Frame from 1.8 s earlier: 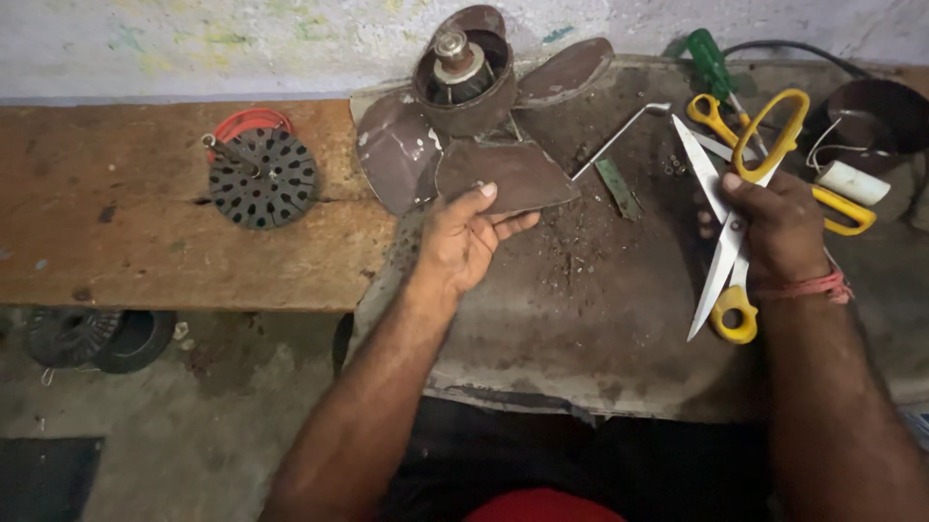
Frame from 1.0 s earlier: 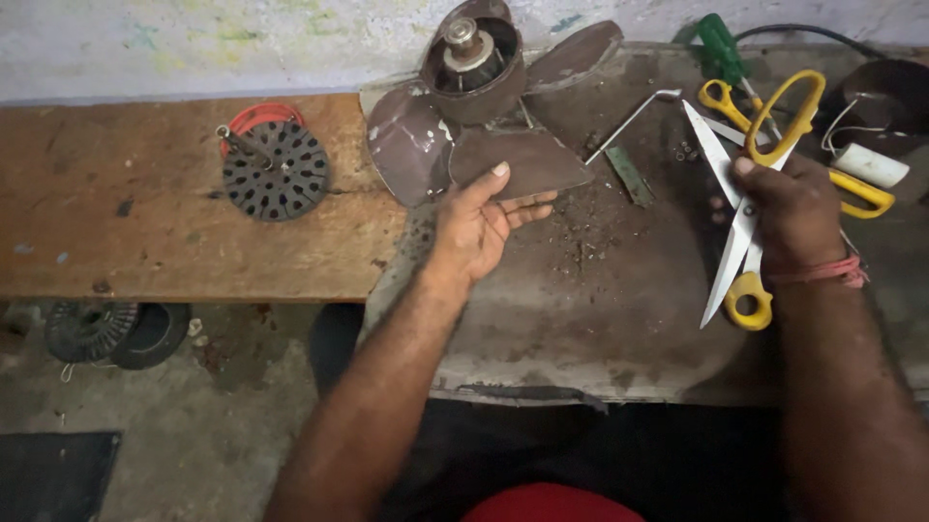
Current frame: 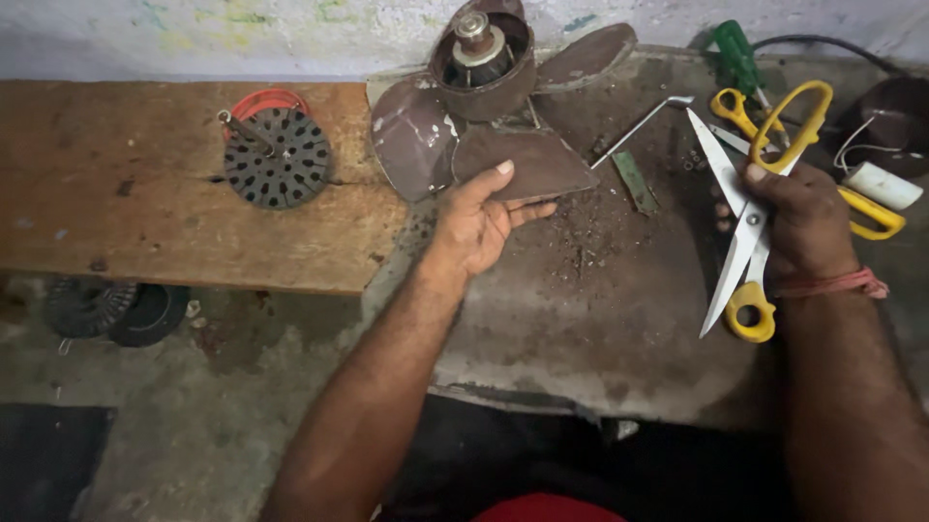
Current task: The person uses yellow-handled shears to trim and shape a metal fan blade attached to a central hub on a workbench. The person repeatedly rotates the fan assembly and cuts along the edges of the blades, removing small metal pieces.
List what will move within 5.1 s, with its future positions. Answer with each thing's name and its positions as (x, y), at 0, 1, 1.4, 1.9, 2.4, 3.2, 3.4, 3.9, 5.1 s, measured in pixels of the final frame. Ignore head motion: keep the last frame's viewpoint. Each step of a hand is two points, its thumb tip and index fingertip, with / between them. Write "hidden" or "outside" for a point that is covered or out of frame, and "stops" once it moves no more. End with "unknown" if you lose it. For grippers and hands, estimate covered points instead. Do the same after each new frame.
large yellow-handled shears: (753, 219) (750, 223) (698, 166) (641, 118) (634, 121) (633, 130) (630, 137) (627, 148) (616, 122)
left hand: (502, 168)/(525, 157) (520, 179)/(529, 158) (543, 159)/(546, 142) (535, 157)/(542, 135) (526, 158)/(535, 135) (523, 156)/(531, 137) (519, 156)/(529, 137) (518, 161)/(528, 141) (517, 168)/(524, 148)
right hand: (753, 171)/(732, 170) (744, 179)/(734, 167) (662, 177)/(669, 166) (605, 123)/(642, 105) (613, 123)/(649, 97) (618, 132)/(650, 108) (619, 153)/(653, 123) (617, 158)/(654, 128) (608, 129)/(619, 107)

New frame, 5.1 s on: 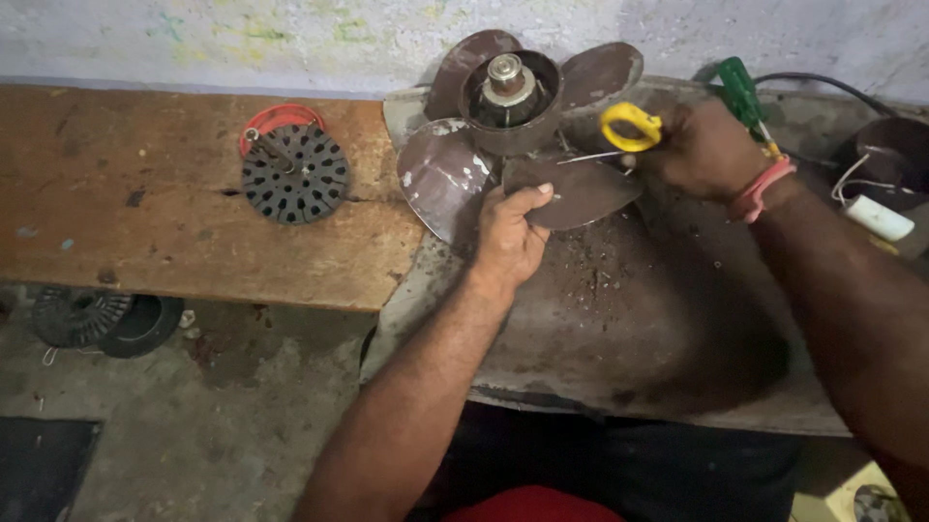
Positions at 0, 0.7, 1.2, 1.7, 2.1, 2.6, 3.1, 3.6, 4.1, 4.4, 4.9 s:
brown four-blade metal fan: (512, 122) (527, 117) (527, 117) (527, 117) (527, 117) (527, 117) (527, 117) (518, 112) (519, 108) stops
large yellow-handled shears: (642, 148) (725, 167) (748, 197) (684, 199) (718, 239) (665, 244) (811, 126) (657, 180) (647, 158) (650, 177) (656, 160)
left hand: (545, 187)/(551, 168) (519, 203)/(509, 173) (629, 280)/(644, 277) (586, 283)/(594, 292) (623, 300)/(623, 316) (632, 300)/(611, 296) (507, 236)/(496, 232) (517, 186)/(527, 176) (510, 188)/(516, 172) (507, 186)/(513, 169) (504, 192)/(509, 171)
right hand: (634, 154)/(644, 133) (779, 77)/(752, 82) (869, 141)/(824, 144) (704, 278)/(710, 256) (757, 219)/(705, 219) (692, 225)/(728, 167) (807, 134)/(814, 118) (610, 182)/(612, 169) (582, 164)/(585, 155) (589, 189)/(585, 181) (605, 177)/(608, 170)

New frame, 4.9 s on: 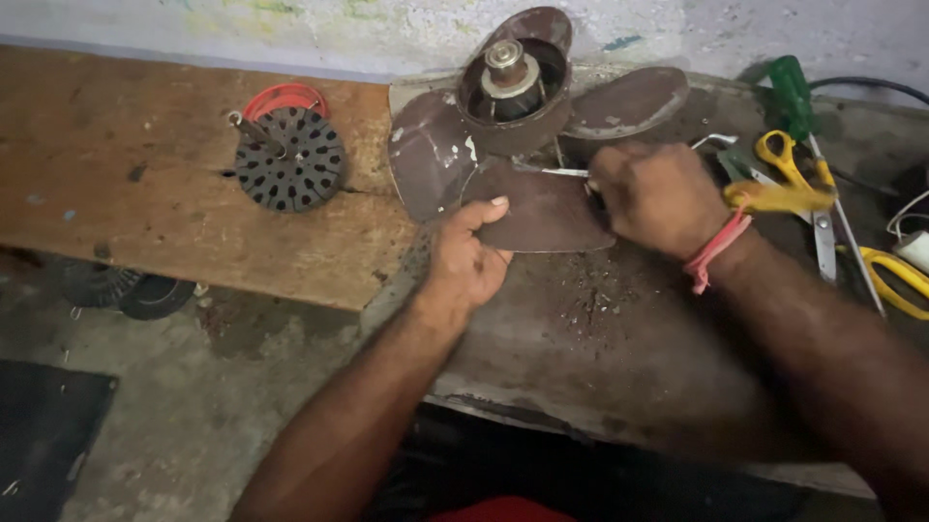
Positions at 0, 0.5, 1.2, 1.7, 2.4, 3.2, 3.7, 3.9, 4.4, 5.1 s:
brown four-blade metal fan: (515, 115) (522, 116) (519, 119) (523, 117) (527, 120) (530, 118) (519, 123) (520, 119) (540, 126) (529, 123)
large yellow-handled shears: (668, 184) (686, 216) (663, 223) (669, 201) (684, 231) (695, 224) (684, 214) (688, 225) (671, 238) (636, 215)
left hand: (497, 207)/(505, 183) (500, 207)/(501, 178) (497, 208)/(499, 180) (496, 207)/(498, 181) (496, 205)/(500, 188) (499, 206)/(499, 185) (498, 210)/(505, 187) (499, 207)/(504, 187) (505, 209)/(508, 193) (496, 186)/(525, 179)
right hand: (608, 199)/(612, 192) (602, 219)/(609, 209) (588, 222)/(592, 213) (596, 206)/(594, 199) (605, 240)/(606, 232) (606, 240)/(626, 235) (596, 227)/(618, 224) (597, 240)/(615, 235) (579, 256)/(598, 247) (555, 228)/(565, 222)

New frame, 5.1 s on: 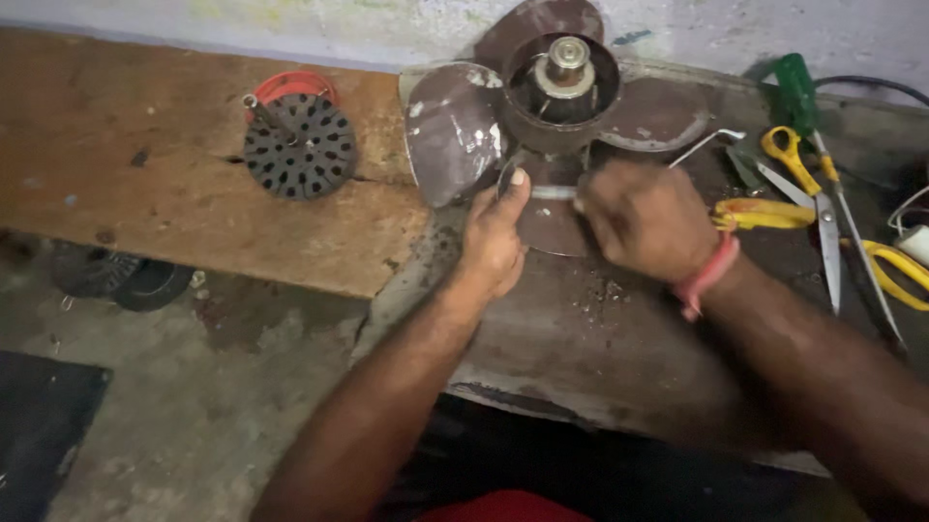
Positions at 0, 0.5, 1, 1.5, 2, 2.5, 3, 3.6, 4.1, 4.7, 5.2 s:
brown four-blade metal fan: (560, 110) (568, 108) (553, 120) (545, 94) (557, 105) (557, 111) (555, 116) (562, 114) stops
large yellow-handled shears: (662, 204) (665, 210) (646, 220) (642, 179) (616, 197) (612, 221) (615, 219) (630, 222) (628, 249) (643, 229) (631, 225)
left hand: (518, 174)/(545, 168) (500, 167)/(540, 169) (463, 168)/(518, 156) (451, 167)/(502, 150) (492, 179)/(519, 174) (525, 232)/(536, 209) (525, 236)/(533, 207) (525, 240)/(534, 214) (526, 237)/(537, 211) (528, 238)/(538, 211) (528, 237)/(538, 203)
right hand: (580, 216)/(590, 210) (580, 214)/(584, 204) (582, 210)/(569, 192) (561, 169)/(556, 153) (536, 202)/(539, 182) (539, 230)/(541, 212) (539, 232)/(544, 208) (546, 225)/(548, 209) (539, 253)/(543, 224) (558, 218)/(558, 196) (558, 212)/(558, 185)

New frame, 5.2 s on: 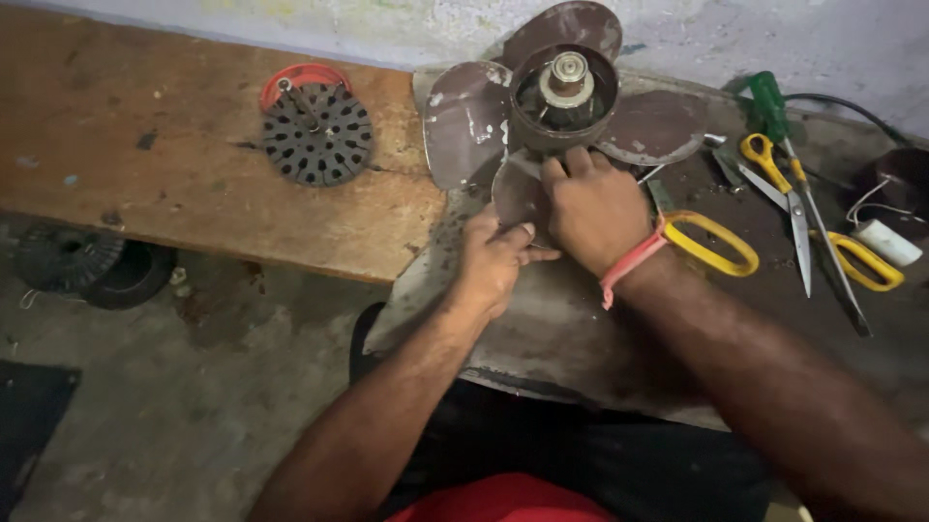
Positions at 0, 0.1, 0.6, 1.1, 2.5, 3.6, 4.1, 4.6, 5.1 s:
large yellow-handled shears: (624, 212) (623, 211) (617, 211) (629, 224) (620, 220) (626, 240) (630, 222) (636, 223) (640, 239)
right hand: (559, 201)/(559, 176) (559, 195)/(560, 173) (550, 208)/(549, 181) (546, 234)/(549, 204) (554, 212)/(552, 192) (557, 235)/(555, 216) (557, 214)/(557, 194) (563, 206)/(564, 192) (545, 242)/(556, 200)

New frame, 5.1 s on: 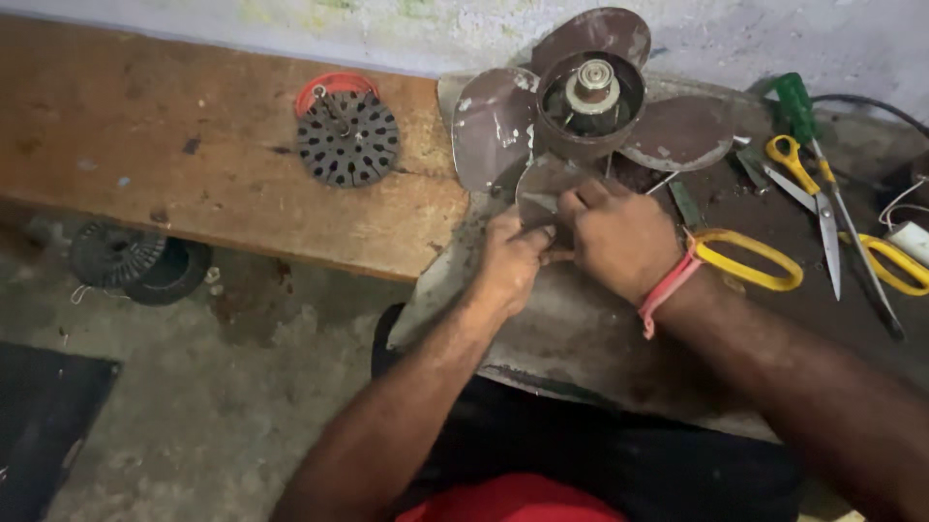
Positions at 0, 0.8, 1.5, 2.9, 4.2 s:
large yellow-handled shears: (653, 235) (644, 222) (645, 212) (693, 230) (585, 268)
left hand: (552, 224)/(561, 202) (547, 226)/(559, 203) (546, 228)/(558, 200) (639, 283)/(628, 241) (565, 297)/(564, 263)
right hand: (559, 239)/(570, 198) (558, 225)/(567, 192) (562, 208)/(561, 176) (730, 148)/(723, 134) (632, 211)/(597, 217)

